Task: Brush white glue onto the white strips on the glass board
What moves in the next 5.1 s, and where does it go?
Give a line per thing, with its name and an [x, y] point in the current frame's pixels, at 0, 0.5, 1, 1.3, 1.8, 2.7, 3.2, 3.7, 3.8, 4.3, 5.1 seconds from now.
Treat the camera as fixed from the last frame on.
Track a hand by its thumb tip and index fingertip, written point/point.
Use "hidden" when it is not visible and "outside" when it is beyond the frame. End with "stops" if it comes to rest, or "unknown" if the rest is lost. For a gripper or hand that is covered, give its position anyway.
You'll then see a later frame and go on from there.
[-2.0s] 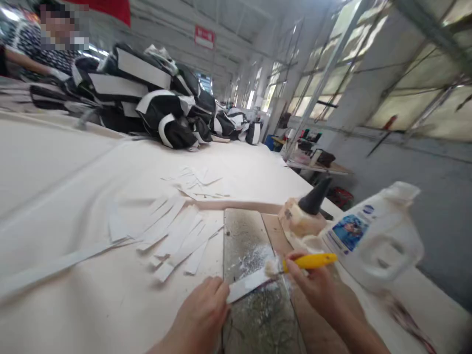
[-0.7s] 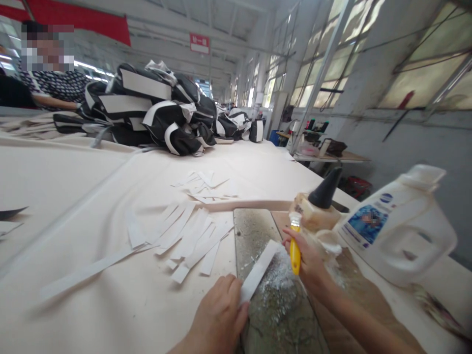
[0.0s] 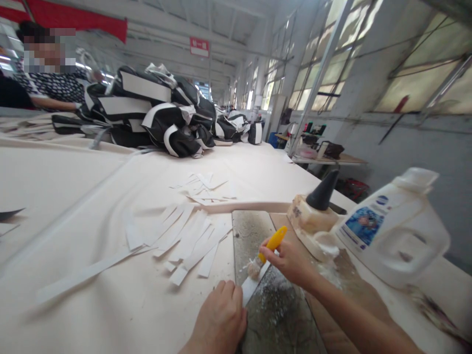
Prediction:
yellow-handled brush: [268, 250] [295, 229] [277, 215] [243, 209] [205, 201] [226, 180] [263, 208] [270, 257] [264, 263] [268, 253] [272, 221]
white strip: [253, 281] [259, 274] [262, 270] [265, 268] [248, 258] [220, 241] stops
white strip: hidden hidden hidden hidden hidden [197, 186] [234, 236] [245, 271] [241, 275] [242, 270] [254, 272]
left hand: [235, 308]/[242, 306] [241, 308]/[245, 304] [243, 305]/[245, 297] [240, 299]/[244, 287] [243, 290]/[244, 285] [190, 241]/[191, 223] [217, 246]/[219, 254] [239, 269]/[239, 280] [240, 269]/[240, 280] [238, 280]/[239, 265] [233, 292]/[236, 283]
right hand: [268, 239]/[266, 246] [289, 227]/[288, 234] [269, 215]/[268, 218] [245, 209]/[235, 205] [205, 204]/[203, 202] [219, 185]/[217, 177] [251, 207]/[250, 205] [262, 268]/[256, 259] [258, 276]/[251, 271] [261, 276]/[256, 257] [268, 224]/[261, 216]

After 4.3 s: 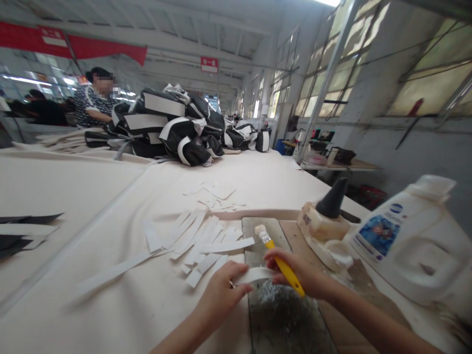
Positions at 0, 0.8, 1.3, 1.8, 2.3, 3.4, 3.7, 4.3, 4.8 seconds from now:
yellow-handled brush: [279, 260] [281, 228] [301, 254] [314, 256] [274, 276] [304, 248] [285, 264] [295, 258] [307, 230]
white strip: [253, 275] [264, 278] [271, 292] [272, 293] [258, 269] [267, 286] [263, 291] [264, 290] [271, 285]
left hand: [249, 285]/[250, 270] [244, 297]/[247, 289] [251, 318]/[254, 322] [251, 320]/[255, 321] [250, 290]/[263, 277] [240, 313]/[249, 311] [241, 312]/[249, 309] [240, 313]/[249, 310] [243, 312]/[250, 306]
right hand: [272, 282]/[267, 263] [277, 231]/[270, 223] [294, 253]/[295, 260] [301, 251]/[300, 256] [267, 278]/[255, 266] [296, 247]/[301, 261] [286, 253]/[286, 264] [299, 246]/[298, 255] [296, 231]/[298, 240]

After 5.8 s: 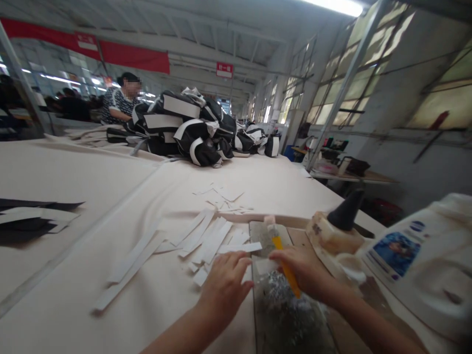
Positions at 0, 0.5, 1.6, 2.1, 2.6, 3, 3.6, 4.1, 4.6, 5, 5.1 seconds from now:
yellow-handled brush: [282, 257] [396, 279] [331, 289] [326, 277] [321, 269] [287, 278] [312, 275] [298, 277] [299, 255] [314, 248] [307, 258]
white strip: [263, 265] [285, 301] [277, 301] [281, 299] [282, 299] [272, 280] [282, 290] [272, 300] [275, 293] [277, 290] [281, 290]
left hand: [247, 281]/[250, 264] [254, 320]/[259, 311] [251, 321]/[257, 318] [250, 319]/[257, 319] [252, 319]/[258, 318] [257, 300]/[266, 296] [258, 325]/[263, 313] [258, 324]/[263, 314] [255, 324]/[260, 317] [254, 325]/[261, 317] [255, 323]/[262, 312]
right hand: [282, 266]/[270, 259] [374, 269]/[367, 265] [320, 288]/[317, 292] [322, 274]/[320, 278] [312, 269]/[313, 275] [283, 283]/[274, 277] [296, 270]/[300, 261] [289, 271]/[286, 273] [293, 254]/[292, 261] [305, 251]/[303, 253] [302, 253]/[301, 258]

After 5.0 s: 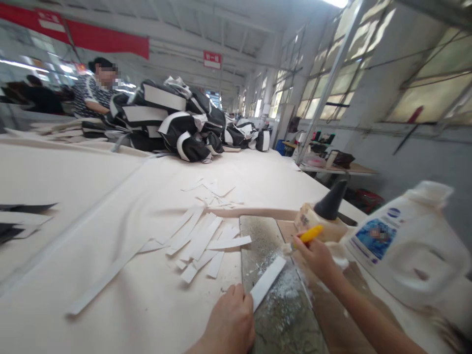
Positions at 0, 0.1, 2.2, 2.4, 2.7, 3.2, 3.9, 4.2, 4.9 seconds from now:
yellow-handled brush: [303, 238] [297, 248] [295, 250] [289, 274] [293, 249] [262, 279] [289, 238] [304, 247] hidden
white strip: [267, 281] [272, 280] [208, 237] stops
white strip: hidden hidden [251, 247] [249, 258] [251, 228] [242, 248] [261, 274] [270, 273] [275, 277]
left hand: [245, 316]/[252, 308] [246, 314]/[253, 303] [235, 250]/[238, 255] [240, 254]/[241, 262] [237, 261]/[243, 252] [247, 265]/[253, 277] [241, 283]/[243, 290] [243, 269]/[244, 279] [248, 313]/[247, 307]
right hand: [294, 241]/[293, 244] [292, 243]/[291, 248] [277, 261]/[270, 251] [277, 281]/[269, 272] [283, 261]/[266, 250] [258, 293]/[242, 286] [276, 235]/[278, 229] [289, 243]/[293, 239] unknown

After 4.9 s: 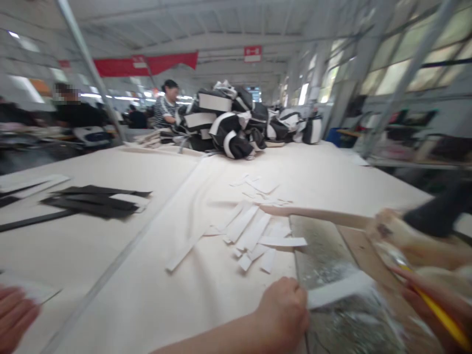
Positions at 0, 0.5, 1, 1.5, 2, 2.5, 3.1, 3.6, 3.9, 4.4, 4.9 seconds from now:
yellow-handled brush: hidden hidden outside outside outside [396, 263] [365, 279] [369, 266] [343, 260] [372, 281] [355, 258]
white strip: [339, 289] [335, 289] [331, 288] [332, 290] [331, 288] [331, 289] [326, 294] [340, 287] [365, 321] [327, 282] [319, 282]

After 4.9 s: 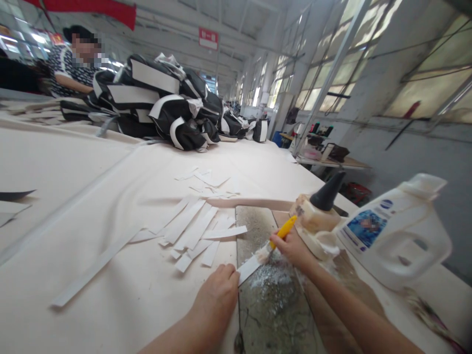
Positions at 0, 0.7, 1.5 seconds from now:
yellow-handled brush: [280, 236] [306, 220] hidden
right hand: [272, 235]/[272, 243] [292, 220]/[290, 226] unknown

